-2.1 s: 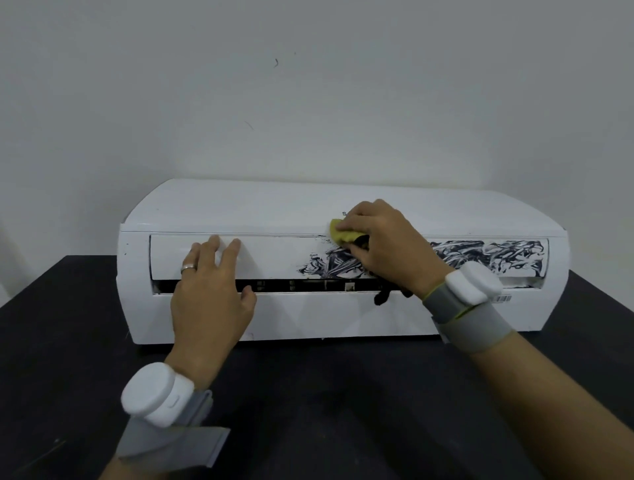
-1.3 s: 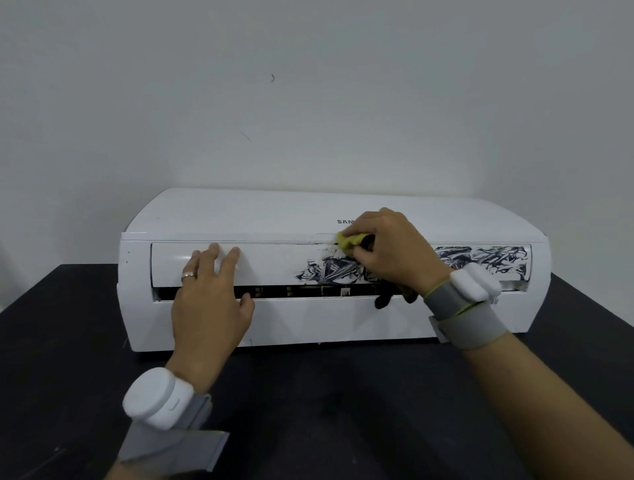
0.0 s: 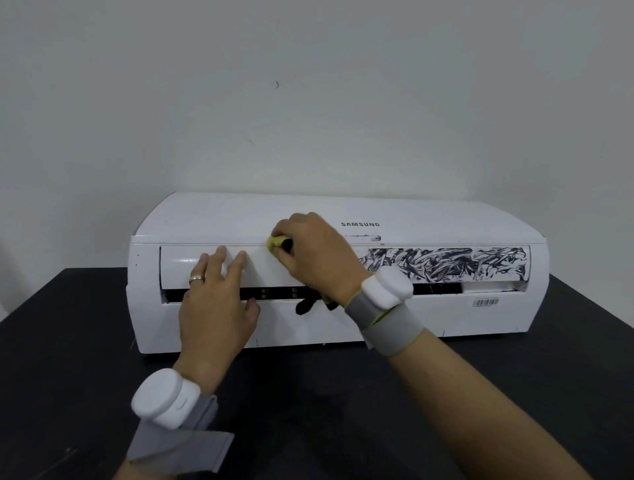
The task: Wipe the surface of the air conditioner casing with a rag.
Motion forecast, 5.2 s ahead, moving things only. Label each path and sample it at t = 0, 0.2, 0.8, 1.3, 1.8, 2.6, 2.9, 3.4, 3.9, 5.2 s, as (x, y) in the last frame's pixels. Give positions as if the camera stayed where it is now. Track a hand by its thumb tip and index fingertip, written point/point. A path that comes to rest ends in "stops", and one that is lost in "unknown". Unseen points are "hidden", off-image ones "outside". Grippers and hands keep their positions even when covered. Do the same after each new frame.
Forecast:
yellow and black rag: (281, 244) (355, 213) (391, 233) (298, 236) (267, 263) (303, 254) (282, 265) (298, 273) (273, 276) (310, 274)
left hand: (251, 303)/(240, 257) (251, 300)/(238, 256) (251, 300)/(238, 255) (252, 301)/(238, 256) (260, 245)/(284, 257) (307, 259)/(309, 242) (286, 260)/(283, 245) (304, 268)/(306, 253) (279, 259)/(277, 242) (313, 261)/(301, 248)
right hand: (273, 242)/(274, 235) (341, 211)/(348, 211) (389, 241)/(380, 228) (294, 235)/(292, 226) (253, 275)/(267, 248) (327, 330)/(309, 321) (332, 334)/(315, 326) (352, 331)/(336, 324) (356, 331)/(341, 325) (353, 331)/(342, 326)

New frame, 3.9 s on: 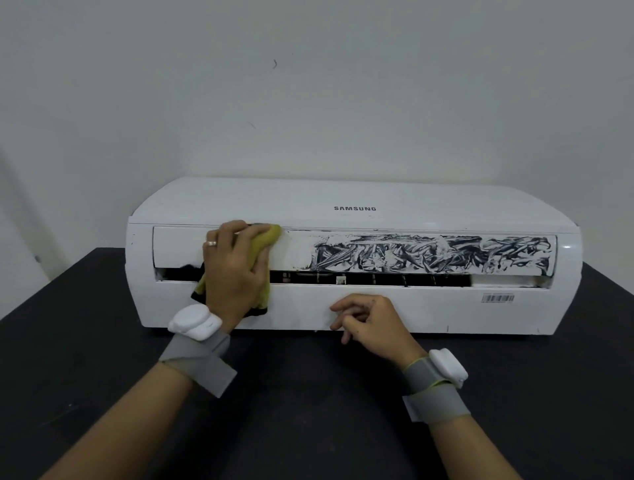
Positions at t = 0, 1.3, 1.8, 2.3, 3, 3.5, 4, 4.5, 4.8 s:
yellow and black rag: (258, 259) (297, 259) (314, 257) (292, 254) (318, 259) (331, 254) (322, 248) (305, 247) (327, 248)
left hand: (264, 243)/(263, 225) (300, 246)/(290, 232) (314, 251)/(305, 242) (295, 249)/(287, 238) (319, 253)/(310, 244) (326, 253)/(323, 242) (260, 261)/(267, 240) (254, 279)/(260, 247) (252, 281)/(258, 245)
right hand: (346, 320)/(330, 313) (344, 320)/(331, 314) (343, 318)/(331, 315) (342, 319)/(331, 318) (343, 320)/(333, 320) (335, 289)/(342, 269) (288, 263)/(326, 243) (300, 261)/(303, 237) (319, 256)/(325, 237)

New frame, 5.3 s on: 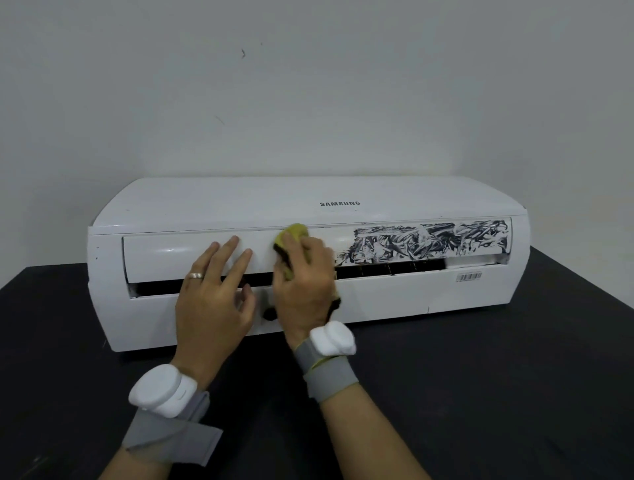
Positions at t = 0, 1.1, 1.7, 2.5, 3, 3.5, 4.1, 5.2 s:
yellow and black rag: (289, 243) (233, 251) (381, 261) (352, 242) (339, 245) (361, 289) (359, 287) (334, 283)
left hand: (242, 281)/(243, 251) (206, 267)/(212, 240) (297, 301)/(297, 255) (298, 287)/(299, 253) (282, 281)/(287, 261) (295, 258)/(302, 242) (350, 268)/(339, 275) (323, 269)/(332, 243)
right hand: (281, 261)/(280, 237) (233, 263)/(232, 243) (378, 268)/(381, 247) (350, 244)/(353, 228) (338, 244)/(341, 227) (366, 233)/(353, 233) (362, 228)/(340, 242) (333, 272)/(330, 234)

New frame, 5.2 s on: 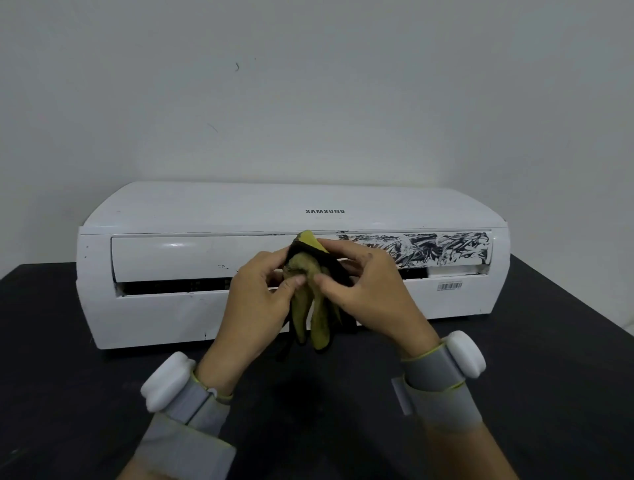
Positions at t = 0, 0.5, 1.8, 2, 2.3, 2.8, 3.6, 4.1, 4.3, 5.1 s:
yellow and black rag: (312, 287) (333, 309) (296, 364) (293, 362) (287, 382) (314, 369) (311, 449) (291, 447) (293, 447) (313, 333)
left hand: (303, 274)/(311, 248) (275, 264)/(289, 283) (311, 295)/(319, 312) (287, 301)/(286, 321) (261, 338)/(252, 353) (319, 412)/(295, 389) (305, 411)/(284, 405) (285, 410)/(269, 365) (290, 412)/(282, 355) (285, 302)/(288, 296)
right hand: (311, 276)/(311, 240) (357, 270)/(345, 267) (336, 304)/(317, 300) (351, 310)/(337, 314) (364, 358)/(347, 370) (357, 372)/(347, 366) (338, 400)/(321, 353) (348, 408)/(359, 367) (316, 436)/(334, 378) (347, 332)/(347, 310)

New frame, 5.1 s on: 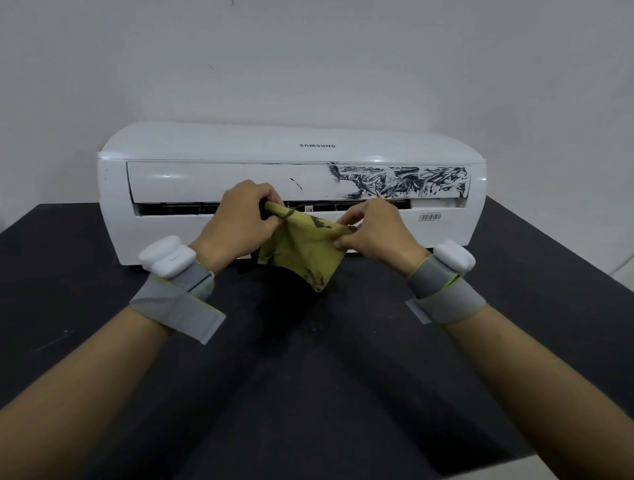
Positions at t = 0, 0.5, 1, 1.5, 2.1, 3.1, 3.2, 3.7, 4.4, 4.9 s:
yellow and black rag: (305, 242) (305, 263) (306, 298) (307, 263) (158, 175) (297, 175) (301, 175) (303, 193) (313, 189) (321, 191)
left hand: (281, 216)/(283, 209) (270, 268)/(271, 259) (283, 285)/(284, 273) (285, 261)/(295, 244) (159, 174)/(128, 152) (307, 176)/(279, 154) (311, 176)/(284, 155) (320, 198)/(315, 178) (304, 171)/(309, 169) (325, 190)/(319, 182)
right hand: (334, 243)/(335, 226) (341, 259)/(337, 251) (328, 283)/(333, 268) (319, 267)/(314, 256) (268, 217)/(267, 183) (338, 176)/(341, 148) (347, 171)/(352, 143) (368, 160)/(371, 135) (305, 189)/(318, 172) (299, 208)/(324, 170)

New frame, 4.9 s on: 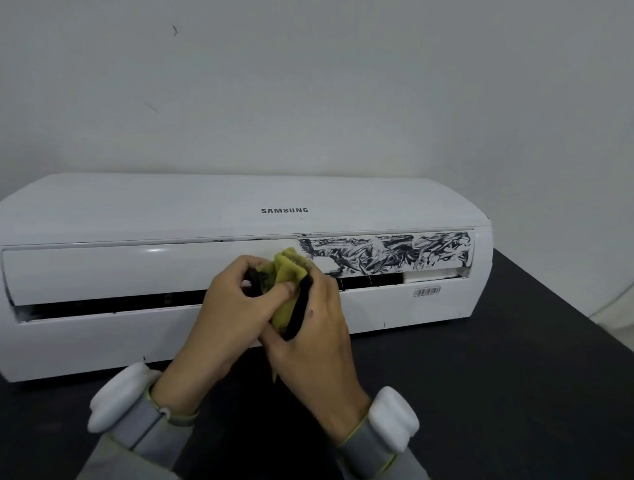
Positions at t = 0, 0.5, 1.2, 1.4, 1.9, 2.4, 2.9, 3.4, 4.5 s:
yellow and black rag: (285, 287) (303, 268) (280, 253) (293, 249) (274, 255) (280, 259) (255, 260) (259, 265) (256, 266)
left hand: (291, 282)/(283, 272) (258, 288)/(285, 260) (252, 281)/(265, 263) (257, 274)/(266, 257) (253, 270)/(257, 267) (252, 271)/(251, 276) (241, 272)/(220, 284) (211, 279)/(208, 261) (224, 254)/(218, 261)
right hand: (253, 318)/(289, 258) (305, 298)/(315, 250) (294, 279)/(297, 251) (300, 265)/(311, 237) (279, 283)/(284, 249) (286, 285)/(292, 251) (271, 277)/(261, 245) (275, 290)/(269, 248) (271, 290)/(267, 251)

